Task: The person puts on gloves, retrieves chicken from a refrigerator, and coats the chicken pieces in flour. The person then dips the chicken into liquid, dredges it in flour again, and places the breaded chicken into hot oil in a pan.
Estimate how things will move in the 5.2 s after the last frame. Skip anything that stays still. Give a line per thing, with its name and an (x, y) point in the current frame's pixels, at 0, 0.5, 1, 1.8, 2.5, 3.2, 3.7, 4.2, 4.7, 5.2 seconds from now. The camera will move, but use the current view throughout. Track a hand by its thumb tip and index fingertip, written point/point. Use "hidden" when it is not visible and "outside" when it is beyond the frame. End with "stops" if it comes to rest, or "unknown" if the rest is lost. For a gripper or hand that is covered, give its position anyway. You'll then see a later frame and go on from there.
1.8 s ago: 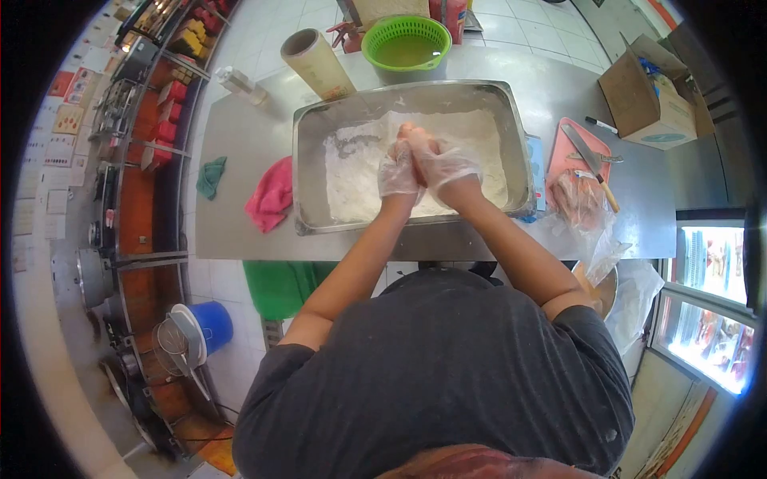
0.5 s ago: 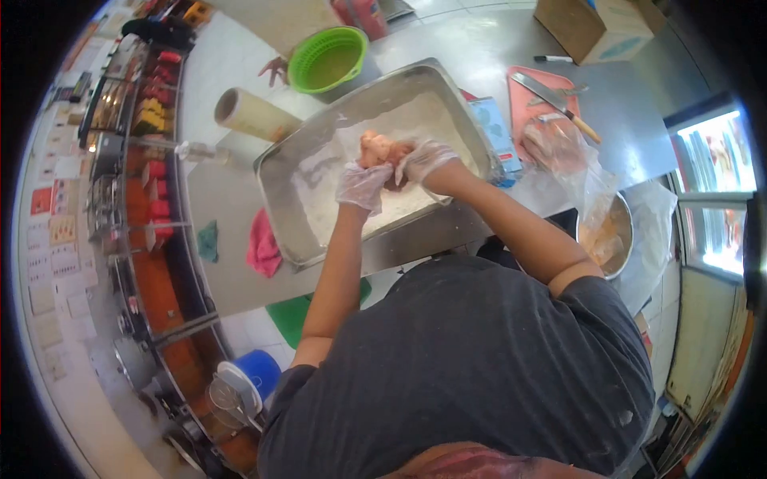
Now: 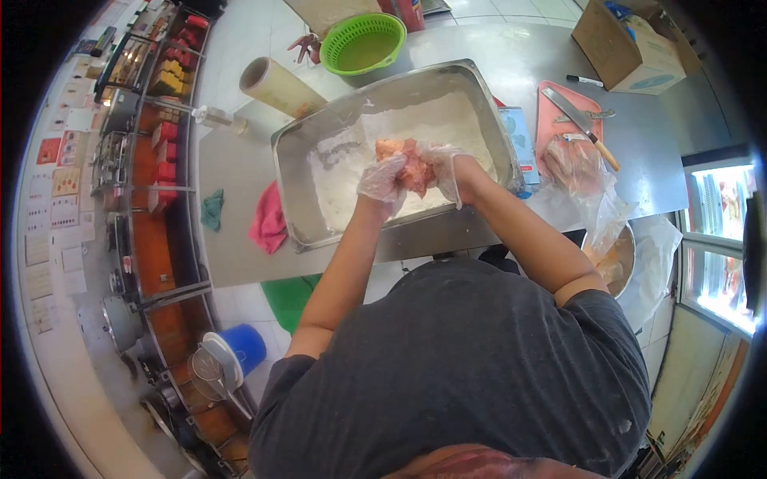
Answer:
raw chicken pieces: (406, 165) (401, 156) (406, 163) (404, 163) (404, 163) (404, 163) (404, 163) (391, 172) (379, 169) (398, 169)
small raw chicken piece: hidden hidden hidden hidden hidden (612, 181) (595, 130) (415, 143) hidden hidden
clear plastic bag of chicken: (581, 176) (581, 176) (581, 176) (567, 172) (563, 169) (574, 168) (575, 174) stops
left hand: (402, 155)/(406, 154) (393, 154)/(389, 144) (390, 181)/(384, 174) (390, 194)/(382, 189) (388, 193)/(379, 193) (387, 192)/(380, 187) (388, 165)/(396, 171) (364, 156)/(372, 156) (357, 154)/(361, 146) (356, 138)/(355, 121)
right hand: (421, 147)/(409, 158) (414, 141)/(414, 143) (536, 117)/(533, 116) (575, 171)/(578, 149) (572, 177)/(569, 157) (615, 177)/(614, 180) (588, 140)/(588, 130) (381, 172)/(380, 162) (351, 168)/(367, 171) (379, 146)/(382, 139)

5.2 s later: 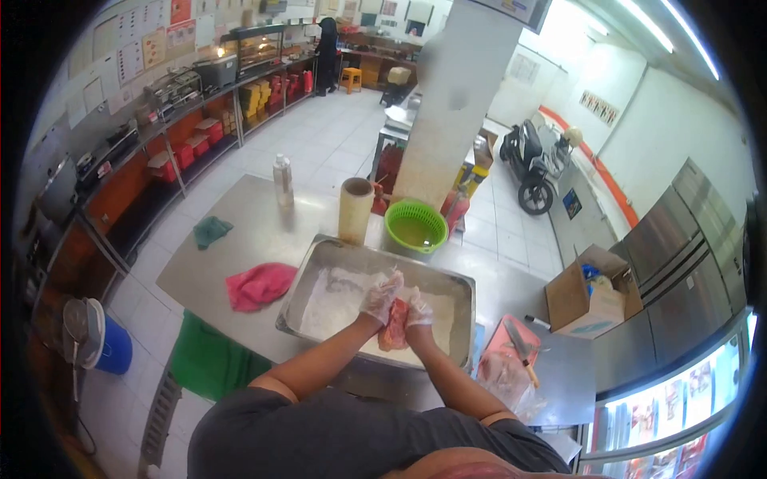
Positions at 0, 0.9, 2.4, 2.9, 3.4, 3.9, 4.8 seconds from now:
raw chicken pieces: (394, 323) (386, 324) (368, 327) (373, 321) (375, 320) (369, 324) (363, 330)
left hand: (401, 287)/(402, 276) (351, 297)/(339, 292) (374, 285)/(374, 284) (363, 297)/(366, 293) (369, 294)/(368, 305) (375, 277)/(373, 283) (369, 304)/(363, 314)
right hand: (402, 301)/(403, 298) (431, 289)/(430, 292) (420, 303)/(419, 307) (417, 310)/(417, 321) (403, 304)/(402, 313) (421, 283)/(410, 295) (376, 313)/(379, 326)

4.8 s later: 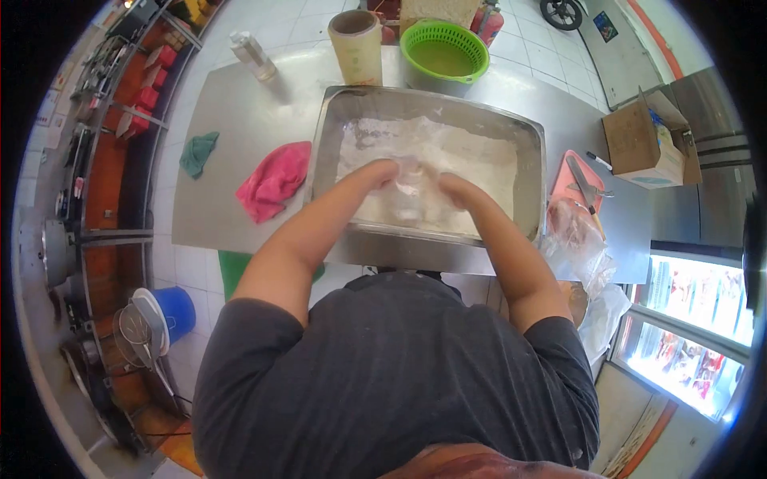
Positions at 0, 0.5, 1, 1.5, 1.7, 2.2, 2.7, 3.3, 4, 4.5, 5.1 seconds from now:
raw chicken pieces: (413, 192) (416, 195) (412, 190) (419, 192) (413, 174) (423, 165) (424, 170) (428, 162) hidden hidden hidden
left hand: (415, 161)/(408, 171) (403, 164)/(396, 174) (386, 130)/(386, 136) (411, 165)/(403, 172) (422, 163)/(413, 175) (394, 162)/(397, 151) (412, 183)/(405, 173) (430, 168)/(430, 169) (431, 184)/(422, 183) (445, 183)/(430, 181) (421, 153)/(415, 147)
right hand: (427, 170)/(431, 181) (443, 172)/(448, 184) (472, 136)/(469, 144) (445, 169)/(447, 178) (417, 168)/(411, 188) (455, 162)/(463, 144) (455, 162)/(458, 161) (443, 182)/(443, 175) (475, 153)/(475, 163) (484, 160)/(484, 149) (452, 152)/(452, 149)

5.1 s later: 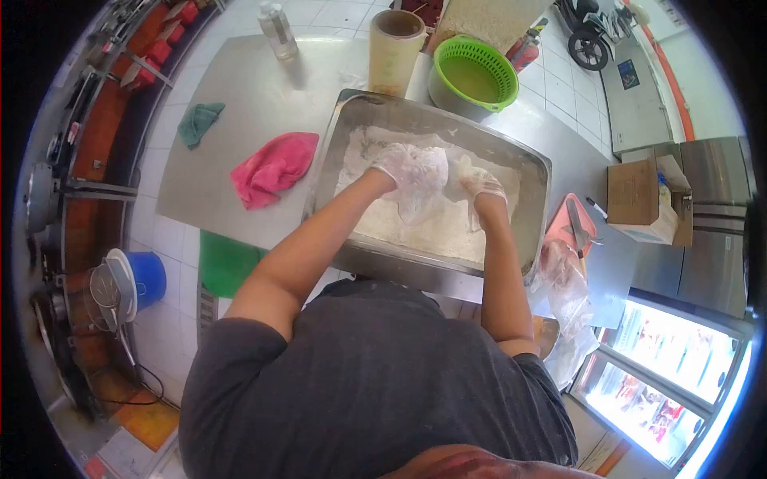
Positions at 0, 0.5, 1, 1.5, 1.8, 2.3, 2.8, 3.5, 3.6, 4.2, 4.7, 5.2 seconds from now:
left hand: (432, 174)/(426, 166) (417, 167)/(407, 162) (415, 163)/(405, 158) (479, 81)/(472, 78) (485, 71)/(476, 62) (401, 174)/(403, 173) (419, 193)/(413, 192) (428, 151)/(434, 159) (439, 177)/(432, 173) (421, 186)/(422, 178) (400, 171)/(396, 172) (393, 176)/(380, 181)
right hand: (462, 178)/(462, 175) (498, 97)/(497, 93) (492, 61)/(491, 56) (481, 230)/(489, 208) (492, 239)/(504, 215) (475, 235)/(481, 217) (419, 199)/(421, 191) (484, 191)/(483, 192) (476, 184)/(469, 183) (470, 184)/(465, 181) (480, 188)/(478, 183) (507, 95)/(505, 97)

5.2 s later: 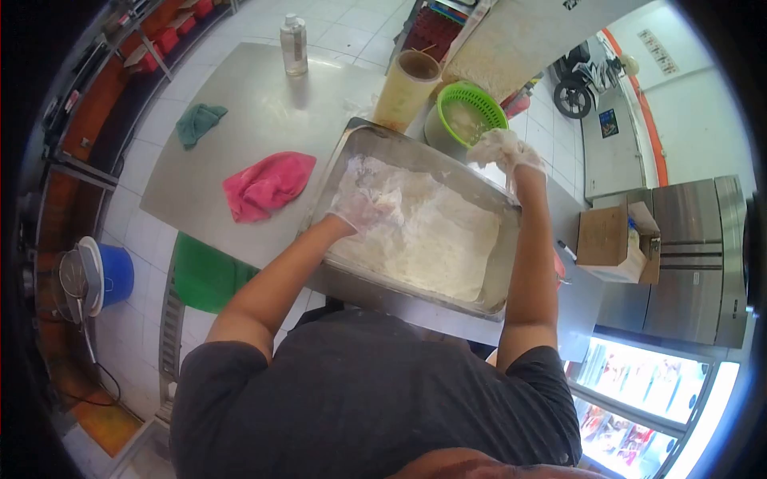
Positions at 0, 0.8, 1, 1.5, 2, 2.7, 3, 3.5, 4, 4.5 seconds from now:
left hand: (389, 208)/(375, 212) (424, 179)/(423, 189) (462, 154)/(459, 153) (483, 120)/(476, 111) (393, 209)/(395, 181) (402, 185)/(412, 194) (430, 195)/(427, 189) (442, 197)/(458, 192) (435, 199)/(448, 200) (419, 221)/(429, 190)
right hand: (503, 145)/(500, 146) (480, 239)/(482, 220) (478, 271)/(491, 252) (484, 279)/(492, 264) (469, 278)/(471, 261) (410, 190)/(393, 188) (439, 185)/(418, 174) (424, 208)/(452, 174) (448, 197)/(435, 173) (471, 193)/(463, 183)

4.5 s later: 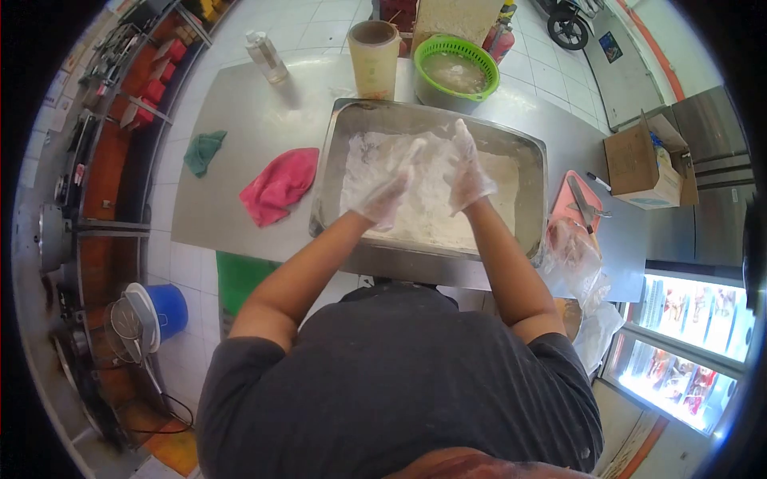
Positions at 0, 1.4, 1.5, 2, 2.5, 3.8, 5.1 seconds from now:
green plastic colander: (457, 68) (457, 66) (456, 68) (455, 68) (457, 65) (483, 6) (470, 52)
left hand: (410, 174)/(419, 144) (399, 217)/(382, 196) (395, 214)/(377, 197) (393, 210)/(374, 202) stops
right hand: (462, 135)/(457, 129) (480, 89)/(485, 95) (477, 87)/(481, 95) (472, 86)/(475, 90) (472, 91)/(472, 88) (489, 47)/(496, 52) (482, 77)/(485, 85)

